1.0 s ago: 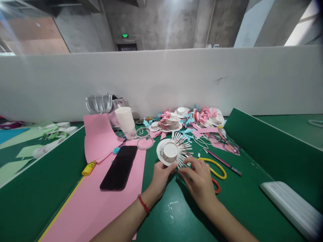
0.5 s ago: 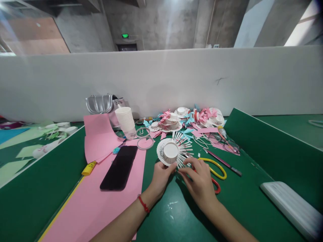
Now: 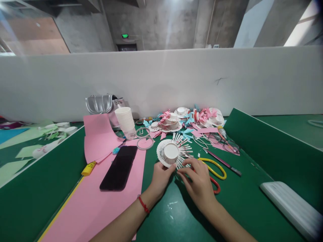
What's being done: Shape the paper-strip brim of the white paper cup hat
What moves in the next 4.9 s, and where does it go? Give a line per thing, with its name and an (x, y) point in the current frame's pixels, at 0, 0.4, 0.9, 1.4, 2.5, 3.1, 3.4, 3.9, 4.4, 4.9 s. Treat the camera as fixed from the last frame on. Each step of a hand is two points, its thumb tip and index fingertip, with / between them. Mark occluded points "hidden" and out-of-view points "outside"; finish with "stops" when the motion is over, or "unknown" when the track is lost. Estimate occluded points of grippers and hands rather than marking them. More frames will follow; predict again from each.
white paper cup hat with strip brim: (172, 151) (175, 154) (176, 153) (175, 154) (178, 153) (178, 152) (177, 152) (178, 152) (174, 151) (175, 151)
left hand: (179, 164)/(178, 161) (179, 167)/(180, 167) (181, 167)/(181, 165) (182, 169)/(181, 164) (184, 169)/(184, 168) (183, 168)/(183, 169) (183, 167)/(182, 168) (183, 168)/(183, 168) (180, 166)/(179, 165) (180, 166)/(179, 166)
right hand: (182, 171)/(179, 173) (184, 167)/(183, 169) (183, 165)/(185, 167) (183, 165)/(185, 166) (183, 166)/(185, 168) (184, 164)/(184, 166) (183, 165)/(184, 166) (182, 166)/(187, 167) (185, 165)/(185, 167) (180, 169)/(180, 171)

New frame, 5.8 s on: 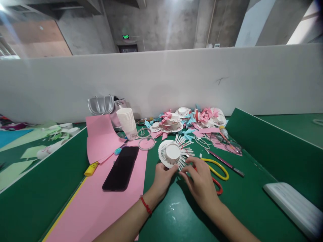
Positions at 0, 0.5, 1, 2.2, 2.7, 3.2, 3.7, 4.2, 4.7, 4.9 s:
white paper cup hat with strip brim: (173, 152) (180, 157) (181, 152) (178, 153) (179, 154) (175, 152) (177, 152) (176, 153) (174, 153) (173, 152)
left hand: (180, 165)/(179, 162) (183, 170)/(184, 165) (186, 170)/(185, 165) (185, 169)/(184, 165) (185, 170)/(184, 166) (182, 167)/(181, 163) (183, 167)/(181, 169) (182, 167)/(181, 168) (181, 165)/(181, 164) (180, 165)/(179, 162)
right hand: (184, 171)/(183, 172) (187, 167)/(186, 172) (186, 165)/(188, 169) (185, 167)/(184, 165) (184, 167)/(186, 164) (185, 166)/(185, 163) (183, 171)/(182, 172) (184, 172)/(181, 171) (183, 175)/(179, 172) (186, 175)/(180, 169)

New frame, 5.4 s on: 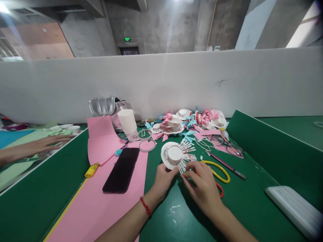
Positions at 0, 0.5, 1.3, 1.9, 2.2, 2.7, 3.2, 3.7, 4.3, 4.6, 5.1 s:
left hand: (182, 167)/(182, 163) (184, 169)/(184, 167) (187, 171)/(186, 168) (186, 171)/(185, 168) (185, 171)/(184, 170) (184, 169)/(183, 165) (185, 169)/(184, 165) (185, 171)/(184, 168) (183, 168)/(182, 166) (183, 168)/(182, 166) (181, 166)/(179, 169)
right hand: (186, 175)/(183, 178) (187, 169)/(187, 174) (185, 167)/(189, 171) (184, 169)/(189, 172) (185, 169)/(189, 168) (183, 170)/(185, 166) (185, 169)/(185, 166) (184, 169)/(184, 170) (182, 173)/(180, 175) (183, 173)/(181, 175) (187, 175)/(180, 173)

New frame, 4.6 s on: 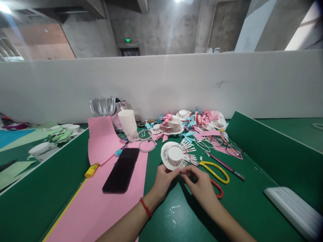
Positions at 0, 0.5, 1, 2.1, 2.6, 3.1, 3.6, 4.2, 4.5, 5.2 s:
white paper cup hat with strip brim: (175, 154) (172, 153) (174, 154) (182, 156) (182, 156) (181, 155) (180, 155) (181, 157) (181, 155) (176, 154)
left hand: (183, 169)/(182, 166) (181, 166)/(178, 170) (181, 167)/(181, 166) (185, 171)/(184, 166) (185, 172)/(185, 169) (184, 169)/(183, 171) (181, 168)/(179, 172) (186, 171)/(186, 169) (186, 171)/(185, 172) (181, 168)/(180, 162)
right hand: (183, 174)/(181, 176) (187, 175)/(180, 174) (186, 173)/(181, 175) (185, 169)/(188, 171) (184, 170)/(191, 167) (186, 168)/(189, 165) (187, 168)/(198, 159) (186, 168)/(194, 159) stops

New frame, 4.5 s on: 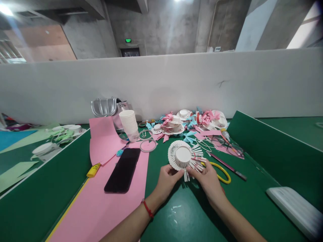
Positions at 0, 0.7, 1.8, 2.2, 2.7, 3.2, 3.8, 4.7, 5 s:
white paper cup hat with strip brim: (182, 155) (177, 154) (173, 152) (176, 155) (180, 156) (179, 156) (181, 155) (180, 155) (178, 156)
left hand: (187, 171)/(186, 172) (182, 168)/(181, 162) (180, 166)/(178, 168) (182, 167)/(181, 163) (185, 170)/(186, 169) (185, 170)/(184, 168) (188, 172)/(187, 167) (185, 170)/(184, 170) (185, 171)/(184, 170)
right hand: (188, 167)/(195, 158) (188, 167)/(194, 156) (188, 176)/(182, 174) (187, 172)/(185, 175) (187, 169)/(188, 171) (192, 164)/(194, 164) (187, 168)/(192, 161) (185, 171)/(188, 170) (185, 173)/(188, 169)

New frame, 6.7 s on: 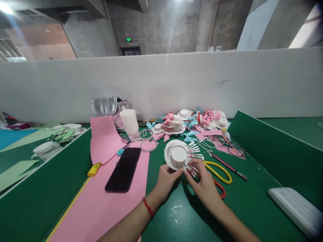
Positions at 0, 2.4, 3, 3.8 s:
white paper cup hat with strip brim: (179, 155) (173, 153) (181, 150) (184, 149)
left hand: (186, 168)/(184, 168) (181, 166)/(180, 163) (172, 168)/(170, 164) (170, 175)/(167, 167)
right hand: (187, 171)/(188, 166) (213, 199)/(208, 199) (188, 162)/(193, 155) (191, 162)/(195, 155)

